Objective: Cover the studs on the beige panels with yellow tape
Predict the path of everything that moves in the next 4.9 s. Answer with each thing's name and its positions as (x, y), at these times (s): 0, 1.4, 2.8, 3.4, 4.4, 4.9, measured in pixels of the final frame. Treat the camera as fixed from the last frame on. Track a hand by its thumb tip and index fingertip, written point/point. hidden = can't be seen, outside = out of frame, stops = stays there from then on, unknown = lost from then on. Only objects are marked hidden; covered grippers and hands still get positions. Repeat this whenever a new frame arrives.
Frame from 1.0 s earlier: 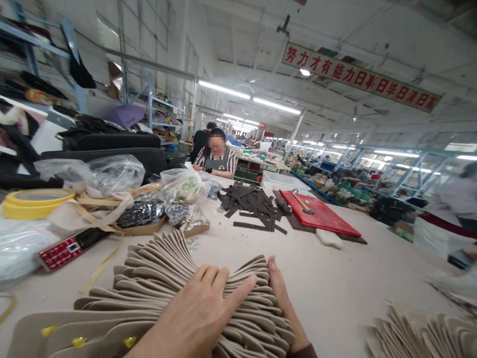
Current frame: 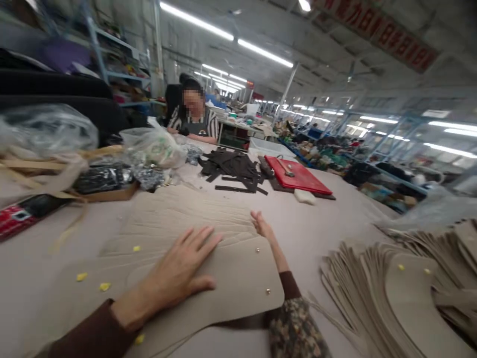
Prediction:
stack of beige studded panels: (190, 264) (168, 334) (181, 357) outside (189, 339) (190, 317)
beige studded panel: (175, 303) outside outside outside outside outside
left hand: (209, 283)/(218, 239) outside/(33, 349) outside outside outside/(115, 316) outside/(78, 322)
right hand: (254, 208)/(247, 208) (252, 290)/(267, 258) (250, 333)/(271, 287) (247, 335)/(269, 286) (248, 334)/(264, 289) (247, 324)/(266, 283)

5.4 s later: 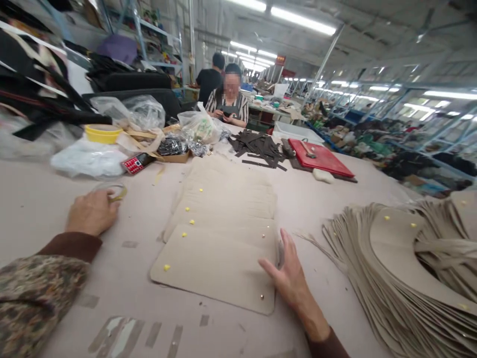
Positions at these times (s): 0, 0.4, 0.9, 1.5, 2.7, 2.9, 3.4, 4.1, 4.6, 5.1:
stack of beige studded panels: (224, 229) (224, 224) (223, 205) (223, 208) (221, 198) (224, 198) (220, 210) stops
thin yellow tape roll: (112, 192) (111, 195) (111, 195) (111, 195) (111, 195) (111, 195) (140, 213) (234, 269) (243, 287) (228, 275)
beige studded panel: (216, 266) (217, 255) (215, 227) (220, 225) hidden hidden hidden (210, 254) stops
left hand: (125, 196)/(125, 197) (170, 235)/(163, 218) (185, 222)/(180, 204) (189, 219)/(181, 196) unknown
right hand: (264, 256)/(282, 230) (245, 288)/(242, 264) (239, 243)/(237, 226) (271, 204)/(279, 197) (227, 164)/(237, 159) (225, 170)/(234, 166) (228, 184)/(229, 171) (255, 270)/(262, 240) (250, 279)/(241, 266) (261, 295)/(251, 274)

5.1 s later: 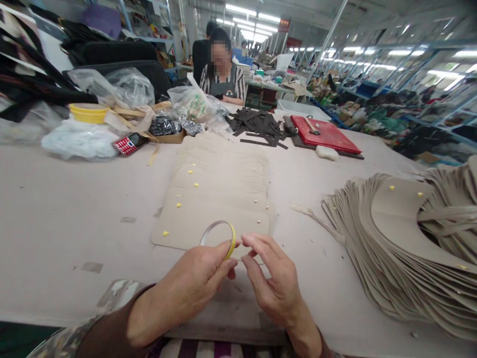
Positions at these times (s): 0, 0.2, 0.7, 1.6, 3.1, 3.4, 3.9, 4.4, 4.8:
thin yellow tape roll: (218, 242) (216, 244) (215, 246) (217, 232) (218, 232) (218, 228) (221, 237) (225, 231) (232, 222)
left hand: (235, 259)/(236, 271) (230, 262)/(233, 272) (227, 266)/(230, 274) (235, 243)/(235, 259) (228, 248)/(232, 251) (228, 243)/(235, 244) (234, 247)/(240, 231) (236, 240)/(245, 243) (244, 235)/(244, 244)
right hand: (251, 259)/(240, 239) (243, 258)/(229, 244) (240, 257)/(232, 261) (242, 243)/(243, 251) (259, 254)/(258, 259) (256, 249)/(254, 256) (246, 249)/(239, 243) (252, 243)/(244, 248) (260, 219)/(261, 225)

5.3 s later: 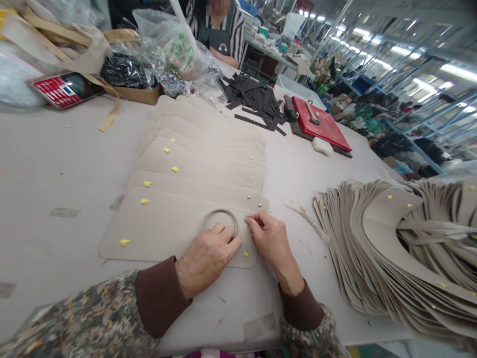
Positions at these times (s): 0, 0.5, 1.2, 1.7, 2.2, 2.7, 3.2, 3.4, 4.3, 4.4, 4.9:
thin yellow tape roll: (220, 226) (219, 226) (220, 224) (217, 231) (222, 223) (215, 218) (214, 220) (214, 220) (202, 199) (197, 191) (199, 195)
left hand: (231, 245)/(231, 250) (230, 245)/(231, 250) (228, 238)/(239, 234) (229, 250)/(240, 231) (239, 246)/(238, 258) (227, 238)/(227, 243) (226, 241)/(226, 244) (225, 240)/(224, 244) (215, 212)/(220, 211) (212, 203)/(216, 202) (213, 207)/(217, 206)
right hand: (249, 219)/(246, 219) (250, 222)/(245, 225) (258, 218)/(251, 213) (242, 247)/(234, 253) (245, 230)/(243, 242) (251, 227)/(250, 234) (246, 226)/(246, 230) (251, 220)/(252, 223) (261, 221)/(255, 216) (262, 220)/(256, 213) (249, 236)/(243, 235)

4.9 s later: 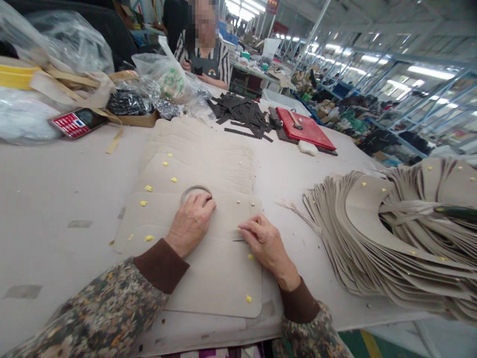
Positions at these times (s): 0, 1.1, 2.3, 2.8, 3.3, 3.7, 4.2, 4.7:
thin yellow tape roll: (197, 199) (194, 195) (214, 218) (209, 209) (205, 207) (206, 203) (206, 202) (219, 223)
beige studded panel: (183, 219) (176, 225) (177, 231) stops
left hand: (210, 208)/(214, 208) (211, 202)/(213, 205) (227, 223)/(229, 229) (221, 221)/(221, 228) (216, 220)/(221, 220) (220, 212)/(220, 215) (222, 210)/(223, 213) (231, 231)/(241, 214)
right hand: (244, 231)/(238, 231) (243, 224)/(245, 217) (238, 223)/(233, 225) (239, 216)/(240, 222) (242, 216)/(243, 214) (240, 218)/(237, 223) (248, 208)/(246, 214) (241, 233)/(235, 227)

